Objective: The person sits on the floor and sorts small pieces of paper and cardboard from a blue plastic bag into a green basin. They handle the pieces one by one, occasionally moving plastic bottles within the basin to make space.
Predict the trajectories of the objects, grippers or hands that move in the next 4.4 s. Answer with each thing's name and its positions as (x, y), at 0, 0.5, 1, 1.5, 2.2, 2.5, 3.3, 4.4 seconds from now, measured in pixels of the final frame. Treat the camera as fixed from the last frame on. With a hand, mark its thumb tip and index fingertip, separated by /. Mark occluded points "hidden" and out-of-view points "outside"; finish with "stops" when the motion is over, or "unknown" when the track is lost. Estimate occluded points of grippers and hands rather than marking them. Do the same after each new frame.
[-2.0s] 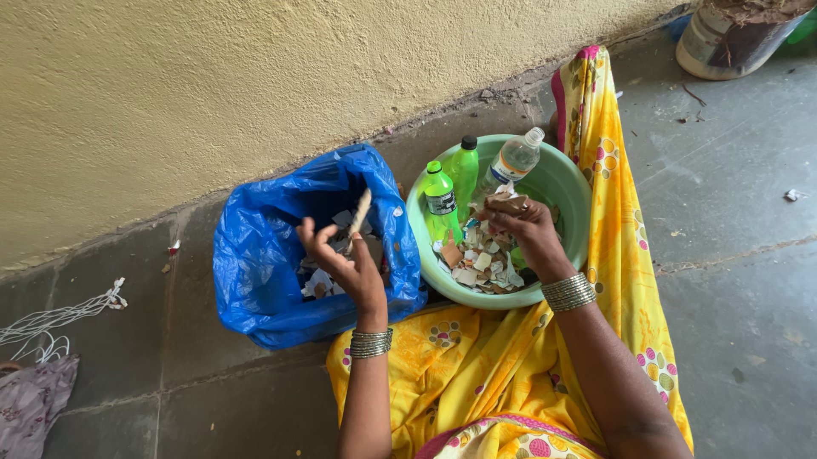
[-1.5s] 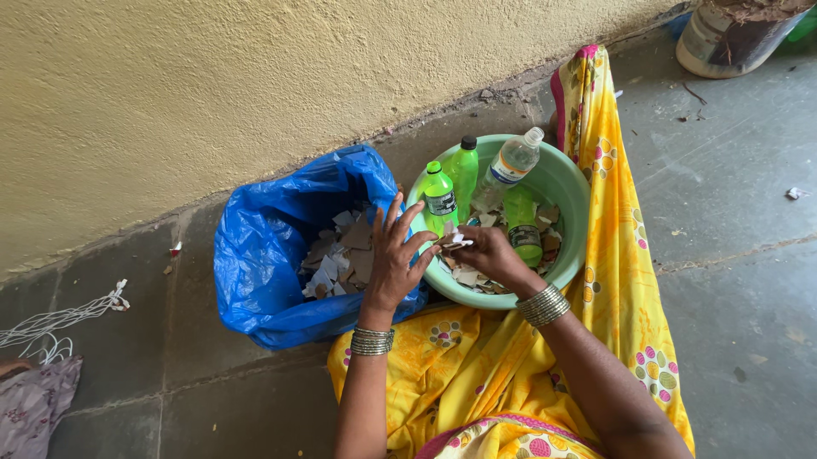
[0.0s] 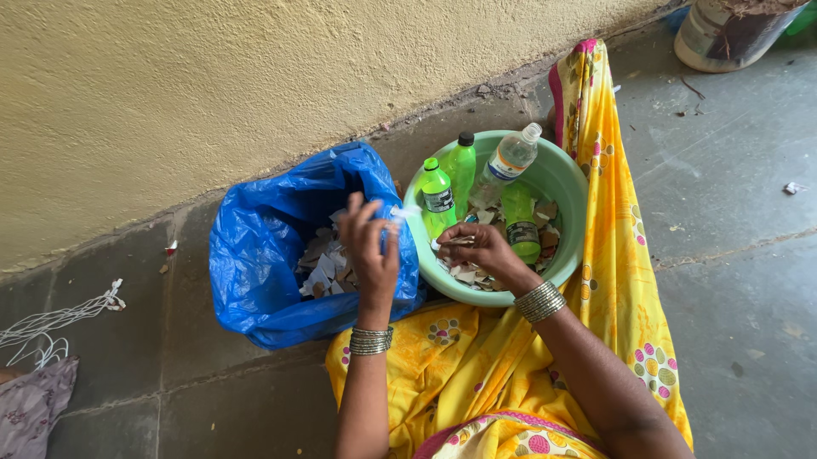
left hand: (394, 226)/(391, 227) (444, 254)/(437, 231) (426, 239)/(418, 237) (398, 231)/(373, 216) (434, 248)/(430, 240) (411, 236)/(409, 234) (359, 227)/(328, 213) (376, 230)/(373, 225)
right hand: (447, 251)/(441, 243) (447, 253)/(441, 241) (445, 250)/(440, 241) (456, 232)/(445, 233) (456, 227)/(436, 207) (463, 217)/(440, 204) (443, 256)/(430, 238) (458, 267)/(456, 259)

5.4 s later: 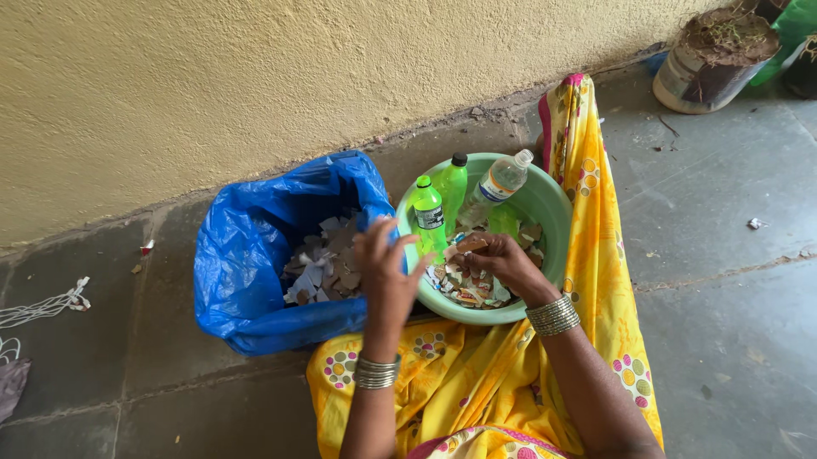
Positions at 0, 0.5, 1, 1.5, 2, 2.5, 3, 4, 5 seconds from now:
handful of paper and cardboard scraps: (468, 245) (467, 246) (454, 261) (452, 259) (453, 257) (463, 253) (463, 247) hidden hidden
left hand: (433, 257)/(415, 241) (357, 237)/(340, 230) (443, 257)/(438, 254) (445, 263)/(440, 258) (446, 262)/(433, 251) (357, 245)/(341, 239) (386, 247)/(381, 251) (461, 272)/(458, 245) (366, 249)/(344, 232)
right hand: (459, 259)/(450, 254) (463, 258)/(456, 253) (453, 273)/(448, 263) (454, 269)/(450, 263) (453, 266)/(447, 262) (461, 257)/(456, 256) (465, 255)/(459, 249) (465, 255)/(461, 213) (467, 302)/(452, 292)

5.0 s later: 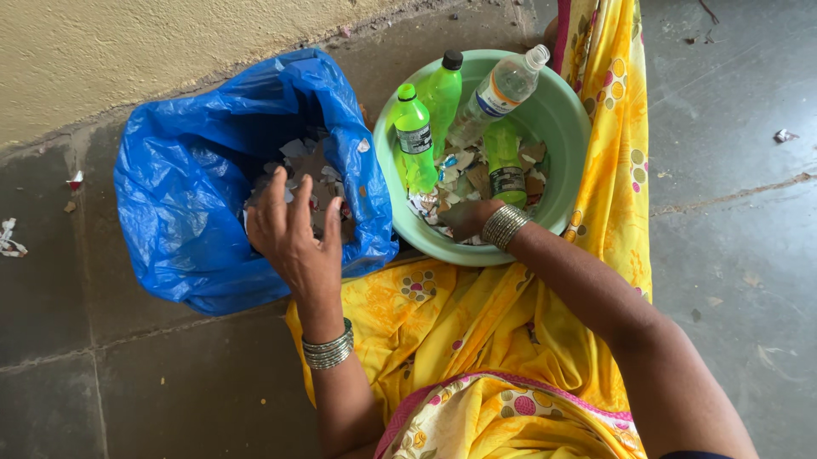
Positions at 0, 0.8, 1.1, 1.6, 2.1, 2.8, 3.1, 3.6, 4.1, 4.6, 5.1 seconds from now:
handful of white paper and cardboard scraps: hidden (472, 175) (467, 181) (484, 170) (477, 189) (471, 188) (462, 204) (463, 173) hidden hidden hidden
left hand: (338, 197)/(308, 178) (465, 215)/(441, 186) (468, 206)/(453, 176) (429, 192)/(431, 179) (452, 192)/(450, 190) (405, 197)/(378, 186) (458, 195)/(447, 196) (301, 196)/(256, 186) (300, 194)/(289, 187) (306, 195)/(296, 188) (309, 195)/(298, 187)
right hand: (459, 237)/(443, 226) (471, 181)/(463, 170) (469, 183)/(461, 173) (481, 173)/(471, 167) (471, 201)/(463, 183) (466, 203)/(457, 186) (460, 219)/(443, 175) (464, 178)/(453, 169) (415, 179)/(408, 170) (486, 164)/(488, 161) (498, 190)/(504, 130)

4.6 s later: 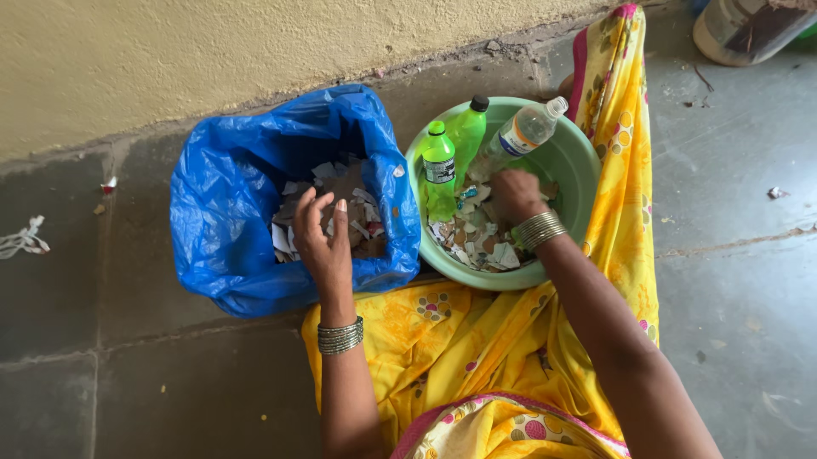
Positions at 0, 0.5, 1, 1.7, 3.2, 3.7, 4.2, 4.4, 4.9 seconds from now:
green bottle with black cap and black label: (527, 187) (518, 187) (511, 141) (504, 143) (492, 131) (488, 126) (499, 136) (501, 142) (517, 155)
left hand: (343, 204)/(333, 198) (345, 204)/(335, 197) (348, 205)/(333, 196) (526, 148)/(500, 117) (498, 137)/(467, 115) (496, 134)/(467, 113) (508, 142)/(481, 120) (513, 145)/(486, 124) (522, 157)/(490, 123)
right hand: (499, 197)/(501, 194) (509, 221)/(517, 167) (510, 145)/(509, 139) (504, 139)/(500, 119) (518, 198)/(508, 190) (521, 202)/(506, 203) (522, 202)/(514, 195) (512, 200)/(497, 187) (497, 261)/(497, 246)

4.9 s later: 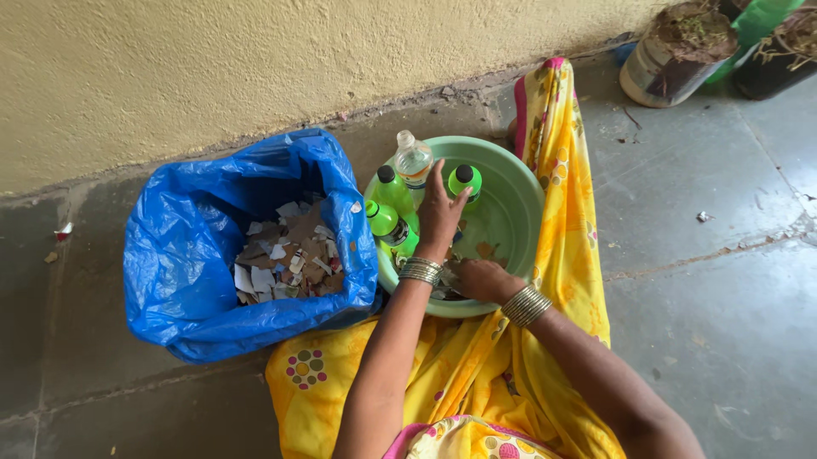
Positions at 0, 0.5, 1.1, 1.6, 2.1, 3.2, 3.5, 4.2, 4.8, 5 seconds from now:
green bottle with green cap and black label: (392, 228) (392, 228) (392, 228) (392, 228) (392, 228) (392, 228) (392, 228) (392, 228) (405, 221) (409, 219)
clear plastic bottle: (415, 166) (415, 166) (415, 166) (415, 166) (489, 101) (509, 93) stops
green bottle with black cap and black label: (465, 187) (495, 217) (495, 217) (485, 181) (501, 140) (505, 171) (506, 176) (488, 164) (485, 164) (491, 160)
left hand: (470, 189)/(439, 159) (447, 259)/(432, 230) (439, 271)/(432, 253) (445, 207)/(427, 177) (487, 142)/(464, 110) (465, 190)/(451, 167) (464, 204)/(443, 176) (448, 220)/(443, 220) (420, 167)/(402, 139) (424, 165)/(401, 133)
right hand: (455, 287)/(454, 273) (466, 263)/(471, 257) (479, 251)/(488, 233) (493, 195)/(503, 174) (508, 143)/(520, 121) (506, 165)/(526, 139) (509, 164)/(525, 140) (491, 155)/(503, 131) (504, 161)/(519, 131) (504, 164)/(518, 134)

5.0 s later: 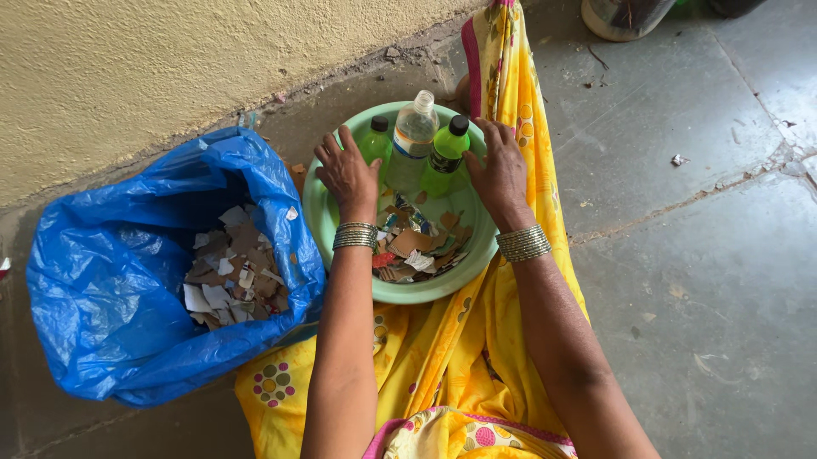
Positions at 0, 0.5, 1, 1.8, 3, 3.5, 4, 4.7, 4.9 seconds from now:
green bottle with green cap and black label: (361, 219) (374, 228) (372, 226) (361, 206) hidden (343, 185) stops
plain green bottle with black cap: (377, 150) (378, 155) (362, 167) (359, 140) (369, 161) stops
bunch of cardboard and green scraps: hidden hidden hidden hidden hidden hidden hidden (369, 227) (364, 246)
left hand: (378, 162)/(344, 130) (363, 160)/(349, 138) (368, 143)/(353, 127) (354, 113)/(333, 92) (370, 137)/(331, 115) (378, 195)/(349, 175) (371, 257)/(359, 238) (342, 254)/(332, 226) (334, 248)/(340, 232)
right hand: (465, 155)/(476, 119) (403, 155)/(387, 115) (391, 159)/(379, 141) (382, 250)/(371, 223) (409, 190)/(418, 188) (419, 216)/(416, 196) (435, 237)/(432, 229) (390, 250)/(380, 232) (386, 271)/(375, 251)

